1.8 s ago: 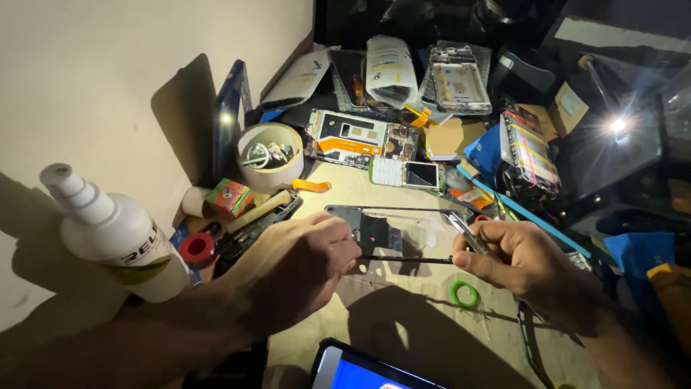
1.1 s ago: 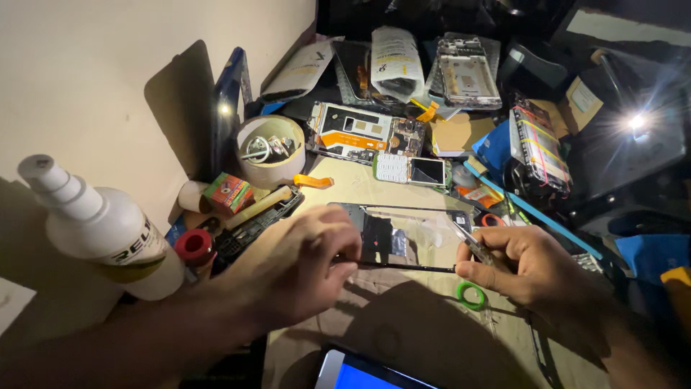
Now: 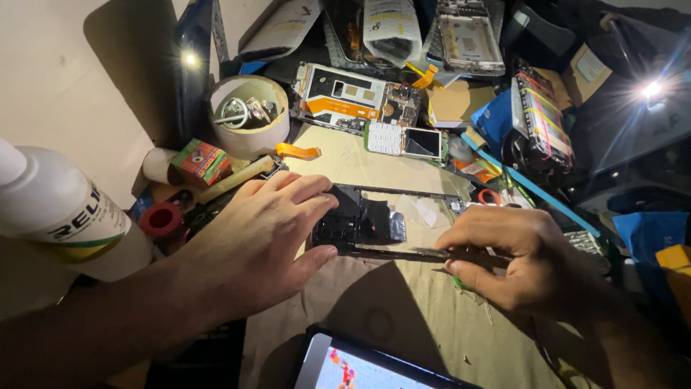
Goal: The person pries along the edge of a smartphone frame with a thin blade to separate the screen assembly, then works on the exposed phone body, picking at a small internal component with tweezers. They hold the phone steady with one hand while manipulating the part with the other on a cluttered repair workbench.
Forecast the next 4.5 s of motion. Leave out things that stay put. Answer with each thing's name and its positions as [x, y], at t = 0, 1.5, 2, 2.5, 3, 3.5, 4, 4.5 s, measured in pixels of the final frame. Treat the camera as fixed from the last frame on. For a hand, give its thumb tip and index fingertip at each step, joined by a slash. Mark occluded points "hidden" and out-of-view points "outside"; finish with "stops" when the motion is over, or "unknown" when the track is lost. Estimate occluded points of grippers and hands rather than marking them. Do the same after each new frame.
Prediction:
black smartphone frame: [384, 224] [378, 218] [385, 217] [387, 219] [391, 218] [382, 222] [380, 220] [374, 210]
metal tweezers: [464, 256] [449, 254] [440, 247] [441, 250] [433, 258] [439, 252] [463, 248] [458, 249]
right hand: [456, 271]/[444, 248] [418, 264]/[415, 245] [415, 255]/[422, 245] [419, 255]/[423, 242] [429, 262]/[425, 248] [416, 258]/[419, 244] [448, 264]/[448, 246] [438, 257]/[434, 234]

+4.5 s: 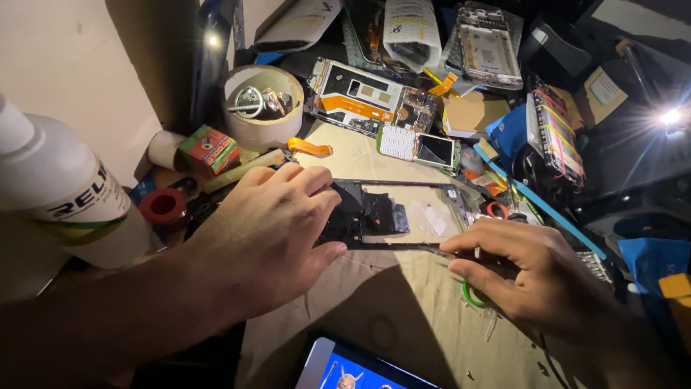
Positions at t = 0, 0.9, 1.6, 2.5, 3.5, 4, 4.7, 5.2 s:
black smartphone frame: [389, 215] [390, 208] [393, 209] [405, 199] [410, 203] stops
metal tweezers: [471, 258] [471, 249] [456, 244] [466, 225] [501, 230] [495, 235] [499, 231] [498, 229]
left hand: [339, 256]/[334, 213] [351, 256]/[329, 212] [350, 258]/[333, 206] [365, 253]/[333, 211] [372, 251]/[339, 215] [371, 252]/[337, 217] [370, 252]/[337, 221] [377, 247]/[341, 217]
right hand: [450, 265]/[447, 242] [456, 257]/[461, 236] [456, 250]/[455, 234] [466, 230]/[465, 217] [472, 227]/[482, 214] [467, 229]/[473, 212] [467, 224]/[473, 210] [467, 221]/[473, 209]

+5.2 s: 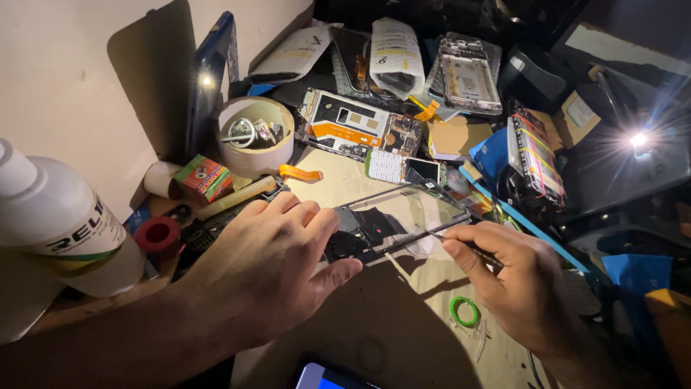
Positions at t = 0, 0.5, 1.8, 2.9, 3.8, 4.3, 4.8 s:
metal tweezers: [475, 252] [473, 251] [472, 251] [467, 251] stops
right hand: [447, 244]/[452, 233] [447, 249]/[452, 236] [448, 251]/[448, 238] [445, 249]/[444, 235] [443, 259]/[447, 242] stops

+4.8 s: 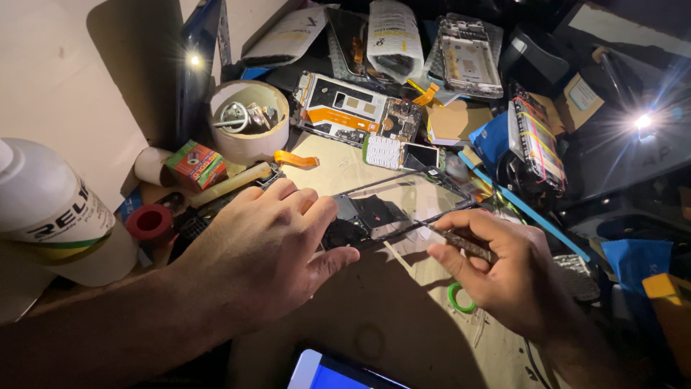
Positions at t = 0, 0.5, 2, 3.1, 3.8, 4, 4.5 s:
left hand: [353, 262]/[320, 230] [357, 261]/[321, 233] [347, 268]/[326, 232] [369, 278]/[329, 237] [362, 278]/[330, 238] [366, 278]/[331, 238] [371, 275]/[333, 238]

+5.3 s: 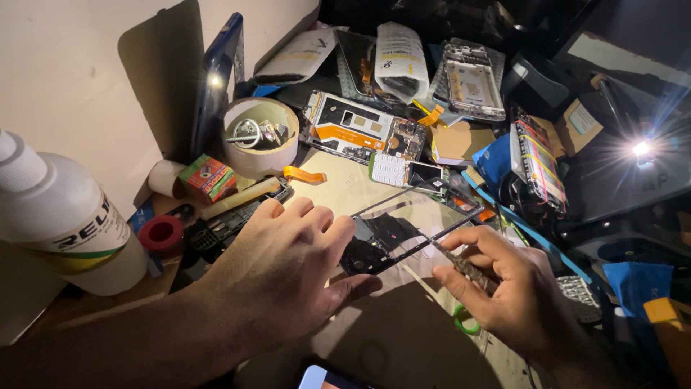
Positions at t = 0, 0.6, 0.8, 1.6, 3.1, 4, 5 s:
black smartphone frame: [402, 232] [404, 233] [404, 233] [404, 233] [403, 234] [391, 236] [387, 237]
metal tweezers: [465, 266] [466, 262] [463, 264] [463, 262] [463, 273] [500, 264] [417, 280]
left hand: [365, 290]/[337, 250] [365, 289]/[340, 247] [374, 288]/[337, 251] [379, 288]/[338, 250] [373, 287]/[341, 246] [352, 292]/[319, 246] [396, 298]/[387, 284]
right hand: [440, 270]/[445, 247] [444, 267]/[451, 251] [443, 264]/[445, 248] [449, 261]/[445, 244] [442, 269]/[447, 253] [524, 236]/[505, 208] [438, 286]/[422, 270]

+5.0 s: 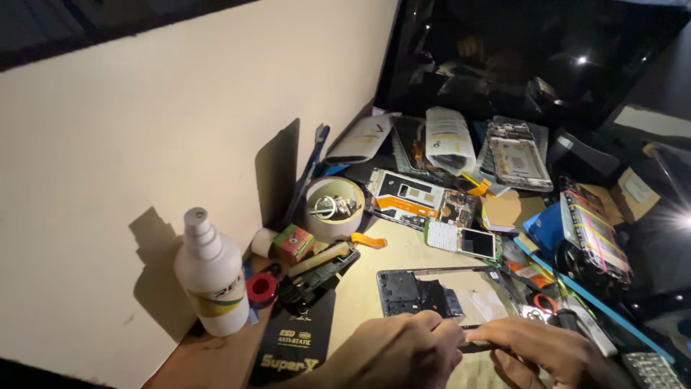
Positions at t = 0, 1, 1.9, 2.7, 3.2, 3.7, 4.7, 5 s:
metal tweezers: [475, 347] [472, 333] [477, 334] [412, 306] [385, 298] [395, 324] [386, 328] [384, 321]
left hand: [454, 362]/[444, 348] [445, 342]/[431, 337] [455, 340]/[442, 369] [386, 318]/[382, 345] [366, 316]/[375, 317] [386, 336]/[378, 339] [385, 339]/[374, 337] [378, 335]/[378, 323]
right hand: [499, 356]/[480, 337] [515, 336]/[505, 330] [521, 341]/[524, 341] [644, 306]/[607, 308] outside outside outside [561, 337]/[584, 334]

